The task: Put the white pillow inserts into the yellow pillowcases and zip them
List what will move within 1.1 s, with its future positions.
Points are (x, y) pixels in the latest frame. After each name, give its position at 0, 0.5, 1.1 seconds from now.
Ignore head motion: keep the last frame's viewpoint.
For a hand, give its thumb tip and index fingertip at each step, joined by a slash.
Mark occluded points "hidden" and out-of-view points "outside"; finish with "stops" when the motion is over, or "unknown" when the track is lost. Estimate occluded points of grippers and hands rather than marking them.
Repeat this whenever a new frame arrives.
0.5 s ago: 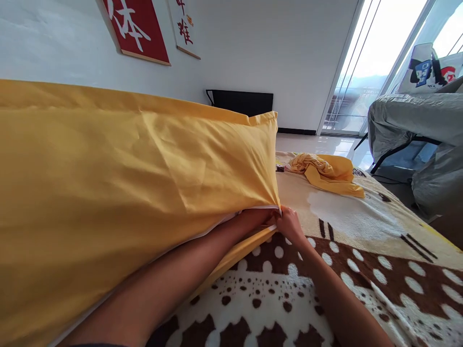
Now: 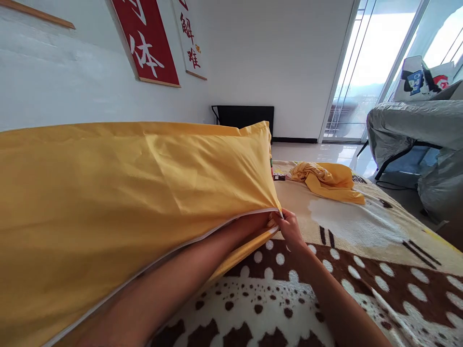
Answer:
pillow in yellow zippered pillowcase: (141, 207) (124, 217) (213, 210)
right hand: (273, 214)/(271, 220) (277, 219)/(275, 213) (325, 212)/(323, 212)

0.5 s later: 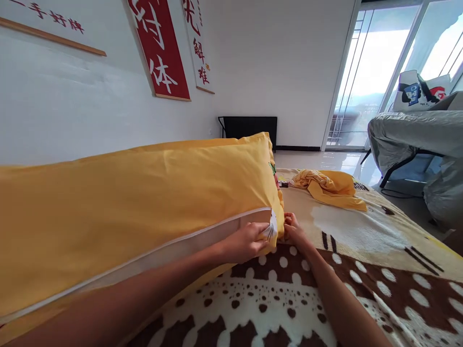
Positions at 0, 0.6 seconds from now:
pillow in yellow zippered pillowcase: (148, 217) (225, 210)
left hand: (274, 246)/(275, 244) (243, 118)/(244, 118)
right hand: (281, 223)/(279, 217) (323, 212)/(321, 212)

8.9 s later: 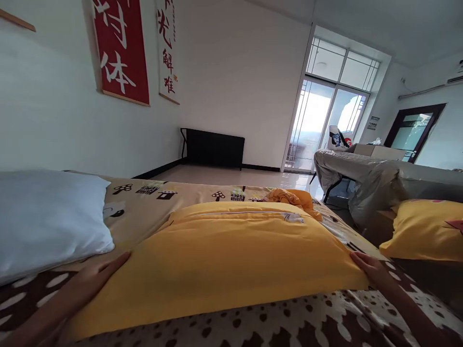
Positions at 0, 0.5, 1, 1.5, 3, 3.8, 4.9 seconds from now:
pillow in yellow zippered pillowcase: (235, 255) (234, 256) (233, 263) (234, 260) (246, 228) (239, 238) (234, 235)
left hand: (126, 249)/(124, 265) (240, 233)/(244, 222) (207, 224)/(207, 220) (212, 218)/(216, 215) (228, 237)/(227, 243) (239, 247)/(228, 260) (182, 259)/(161, 282)
right hand: (351, 256)/(348, 262) (260, 231)/(254, 218) (297, 223)/(295, 215) (328, 235)/(323, 236) (311, 236)/(313, 242) (272, 238)/(277, 249) (292, 232)/(284, 233)

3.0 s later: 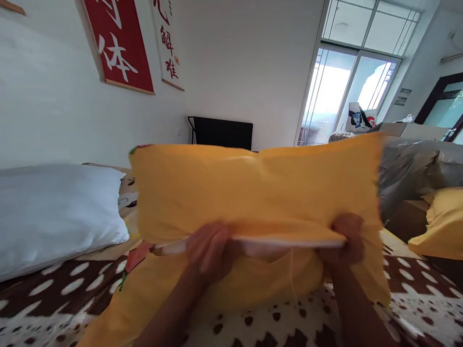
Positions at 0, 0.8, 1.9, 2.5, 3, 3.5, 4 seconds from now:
pillow in yellow zippered pillowcase: (253, 227) (245, 238) (239, 237) (238, 237) (241, 236) (244, 235) (245, 237)
left hand: (232, 238)/(231, 245) (246, 249)/(234, 263) (175, 272)/(152, 297) (179, 265)/(162, 286) (182, 253)/(165, 275) (186, 241)/(174, 256) (183, 256)/(166, 272)
right hand: (333, 236)/(333, 242) (284, 238)/(291, 252) (308, 231)/(299, 233) (316, 222)/(311, 235) (293, 237)/(294, 241) (270, 260)/(266, 254) (262, 287)/(257, 292)

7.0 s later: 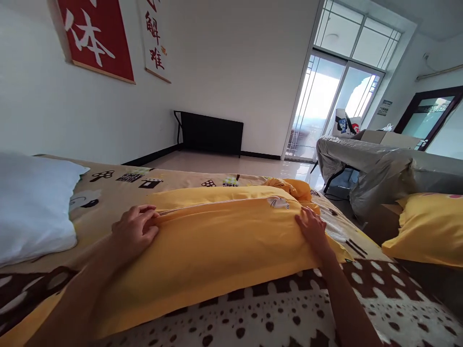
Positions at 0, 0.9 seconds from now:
pillow in yellow zippered pillowcase: (217, 251) (213, 241)
left hand: (154, 222)/(158, 220) (265, 205)/(263, 209)
right hand: (298, 216)/(300, 210) (308, 214)/(304, 214)

